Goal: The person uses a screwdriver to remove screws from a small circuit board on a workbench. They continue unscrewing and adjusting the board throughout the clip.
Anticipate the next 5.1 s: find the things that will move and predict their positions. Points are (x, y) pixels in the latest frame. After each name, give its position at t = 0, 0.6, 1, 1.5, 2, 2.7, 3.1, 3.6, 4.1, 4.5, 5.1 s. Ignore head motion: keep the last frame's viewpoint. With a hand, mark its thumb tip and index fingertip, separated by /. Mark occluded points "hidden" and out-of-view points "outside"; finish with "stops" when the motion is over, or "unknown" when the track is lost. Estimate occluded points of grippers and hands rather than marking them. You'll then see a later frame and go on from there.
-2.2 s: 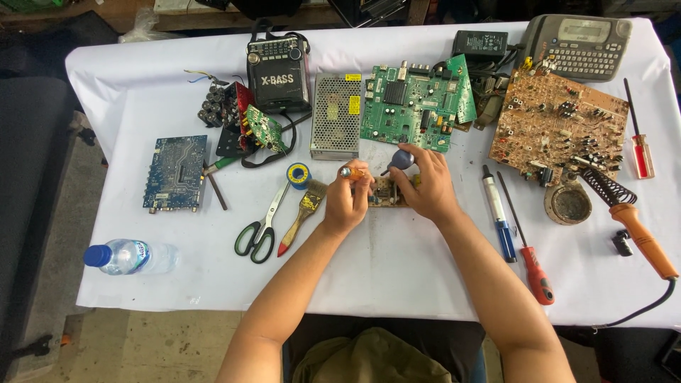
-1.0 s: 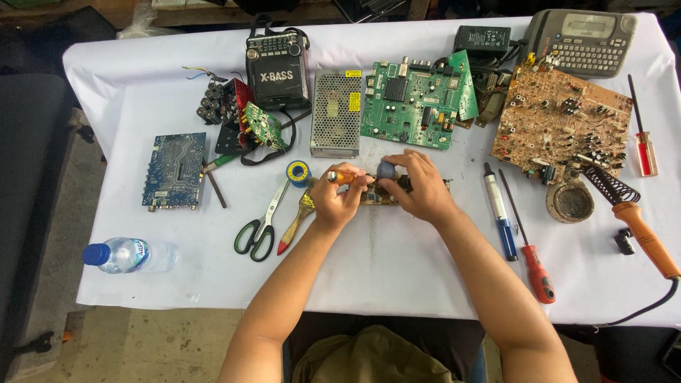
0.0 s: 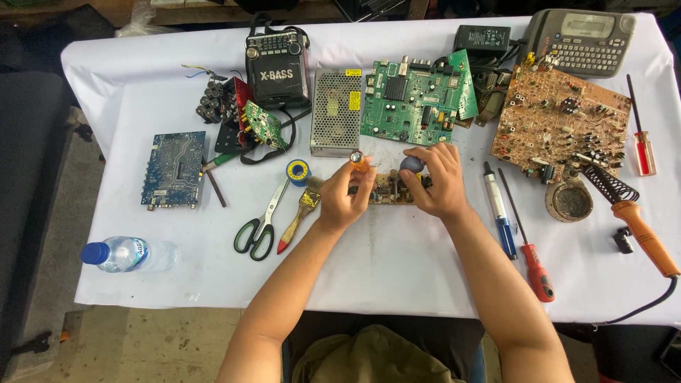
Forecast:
orange-handled screwdriver: (361, 163) (361, 167) (347, 160) (359, 169) (359, 171) (340, 179) (348, 185) (350, 185) (347, 186) (342, 179) (349, 178)
blue-handled screwdriver: (411, 165) (418, 169) (414, 180) (413, 183) (395, 175) (388, 172) (391, 169) (384, 172) (382, 175) (386, 174) (389, 169)
left hand: (373, 169)/(369, 160) (374, 171)/(366, 162) (369, 166)/(364, 163) (379, 173)/(374, 169) (380, 175)/(374, 172) (371, 171)/(356, 161) (378, 179)/(362, 165) (376, 177)/(362, 161) (370, 183)/(357, 159) (362, 173)/(359, 162) (364, 178)/(362, 158)
right hand: (402, 170)/(406, 152) (405, 171)/(409, 157) (399, 183)/(413, 170) (398, 186)/(410, 175) (382, 179)/(390, 165) (388, 178)/(381, 162) (389, 175)/(387, 156) (383, 177)/(376, 160) (380, 181)/(375, 164) (381, 179)/(379, 162) (385, 176)/(386, 160)

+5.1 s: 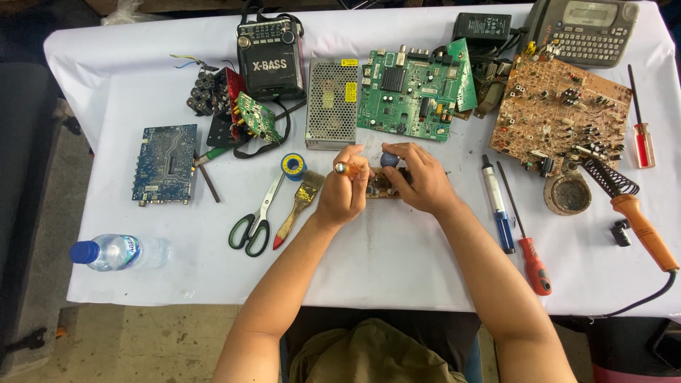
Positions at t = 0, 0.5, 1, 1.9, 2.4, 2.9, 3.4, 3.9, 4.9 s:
orange-handled screwdriver: (348, 169) (349, 169) (349, 167) (348, 166) (364, 163) (363, 162) (362, 159) (357, 166) (367, 186)
blue-handled screwdriver: (389, 160) (390, 159) (391, 158) (388, 160) (394, 161) (394, 163) (403, 167) (420, 156) (425, 159)
left hand: (364, 169)/(362, 149) (367, 170)/(362, 149) (366, 167)/(362, 149) (376, 170)/(327, 144) (378, 169)/(358, 148) (376, 166)/(362, 149) (382, 165)/(357, 144) (376, 167)/(350, 153) (385, 186)/(364, 179)
right hand: (385, 167)/(386, 150) (386, 167)/(387, 150) (386, 165)/(385, 149) (384, 167)/(384, 155) (399, 164)/(385, 152) (390, 170)/(394, 153) (393, 172)/(389, 153) (407, 164)/(412, 141) (413, 155)/(414, 151)

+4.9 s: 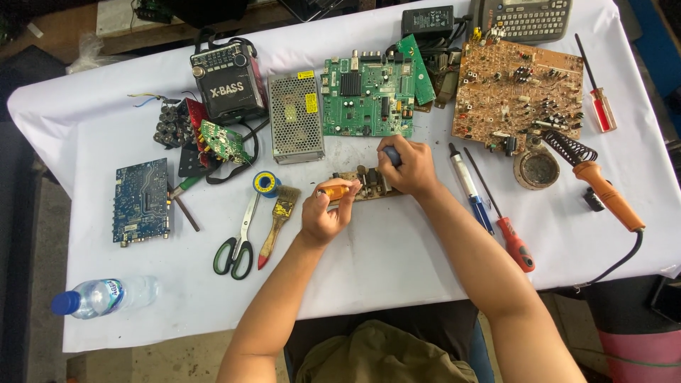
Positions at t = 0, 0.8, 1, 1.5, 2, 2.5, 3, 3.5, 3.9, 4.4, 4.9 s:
orange-handled screwdriver: (335, 191) (359, 213) (364, 205) (365, 191) (365, 188) (356, 177) (360, 160) (361, 180) (362, 181) (360, 172) (363, 182)
blue-handled screwdriver: (392, 155) (412, 154) (412, 156) (408, 150) (415, 151) (422, 152) (423, 158) (424, 162) (422, 162) (418, 164) (415, 169)
left hand: (356, 189)/(327, 186) (377, 210)/(356, 222) (382, 203)/(370, 209) (381, 195)/(369, 189) (380, 191)/(363, 180) (379, 182)/(352, 164) (378, 173)/(353, 145) (387, 181)/(355, 167) (383, 183)/(354, 168) (373, 181)/(349, 161) (377, 184)/(362, 173)
right hand: (380, 154)/(380, 150) (394, 156)/(404, 151) (394, 161)/(403, 154) (394, 159)/(400, 148) (405, 162)/(409, 146) (401, 153)/(415, 146) (403, 156)/(416, 157) (405, 158)/(415, 160) (402, 158)/(414, 162) (396, 163)/(406, 163) (397, 176)/(398, 169)

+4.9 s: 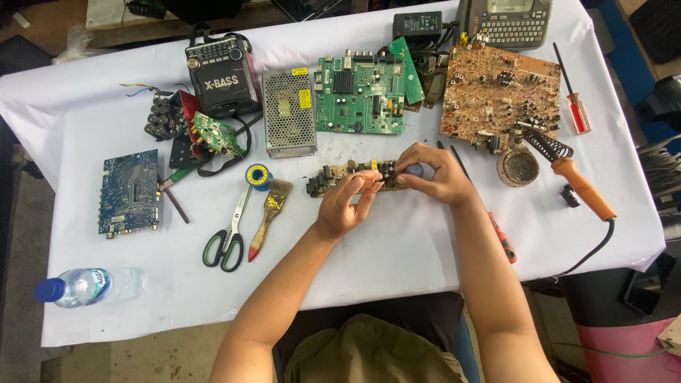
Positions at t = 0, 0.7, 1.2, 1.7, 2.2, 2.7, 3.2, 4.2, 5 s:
orange-handled screwdriver: (365, 183) (367, 187) (368, 187) (368, 186) (363, 187) (323, 170) (306, 175) outside outside
blue-handled screwdriver: (414, 171) (418, 171) (416, 166) (421, 171) (419, 172) (432, 171) (426, 174) stops
left hand: (377, 186)/(365, 173) (380, 193)/(369, 181) (380, 192)/(370, 183) (379, 192)/(368, 183) (376, 194)/(362, 185) (341, 172)/(306, 158) (326, 176)/(294, 159) outside/(486, 382) outside
right hand: (397, 179)/(397, 172) (396, 177)/(407, 171) (404, 163)/(397, 166) (398, 170)/(406, 181) (393, 175)/(405, 174) (408, 162)/(417, 175) (404, 167)/(414, 177) stops

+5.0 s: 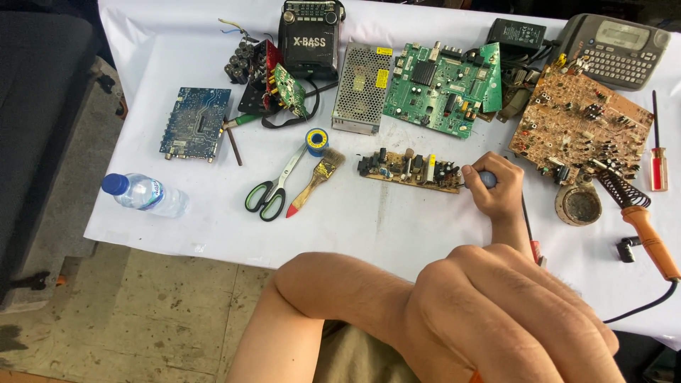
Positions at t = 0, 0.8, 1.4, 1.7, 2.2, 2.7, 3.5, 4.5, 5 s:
orange-handled screwdriver: (479, 377) (463, 355) (512, 239) (484, 208) (485, 200) (467, 196) (363, 123) (359, 137) (355, 148)
left hand: outside outside outside/(576, 376) (474, 337)/(494, 326) (444, 343)/(462, 341) (453, 322)/(474, 324) (370, 125)/(379, 107) (368, 145)/(371, 120) (361, 156)/(362, 129)
right hand: (465, 164)/(471, 180) (466, 165)/(473, 183) (468, 163)/(474, 181) (466, 162)/(473, 176) (468, 156)/(474, 175) (473, 155)/(477, 172) (478, 152)/(480, 173) (471, 149)/(473, 171) (470, 149)/(472, 171)

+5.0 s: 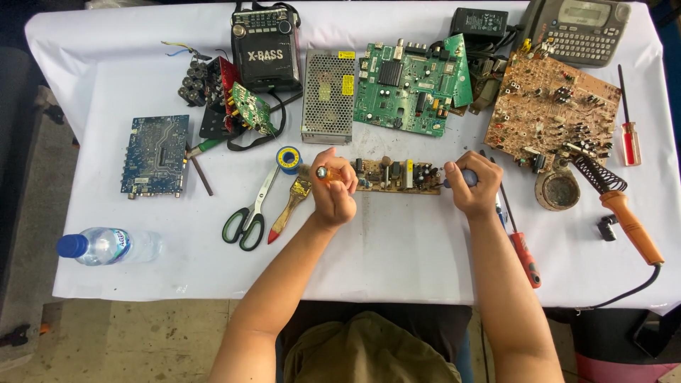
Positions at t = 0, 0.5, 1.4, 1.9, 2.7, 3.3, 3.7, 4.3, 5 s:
orange-handled screwdriver: (328, 176) (344, 171) (351, 168) (360, 167) (355, 168) (354, 164) (349, 166) (319, 161) (345, 173)
blue-handled screwdriver: (467, 178) (465, 174) (453, 178) (461, 177) (465, 179) (465, 177) (463, 178) (445, 182) (425, 186)
left hand: (336, 184)/(333, 153) (357, 174)/(348, 149) (372, 172)/(352, 151) (377, 174)/(365, 153) (380, 170)/(356, 148) (361, 176)/(357, 145) (367, 174)/(349, 149) (337, 165)/(316, 150) (361, 172)/(355, 158)
right hand: (448, 159)/(453, 180) (447, 155)/(454, 177) (431, 171)/(429, 179) (433, 172)/(436, 178) (447, 161)/(446, 185) (447, 166)/(446, 185) (448, 168)/(442, 184) (425, 182)/(438, 177) (403, 201)/(417, 174)

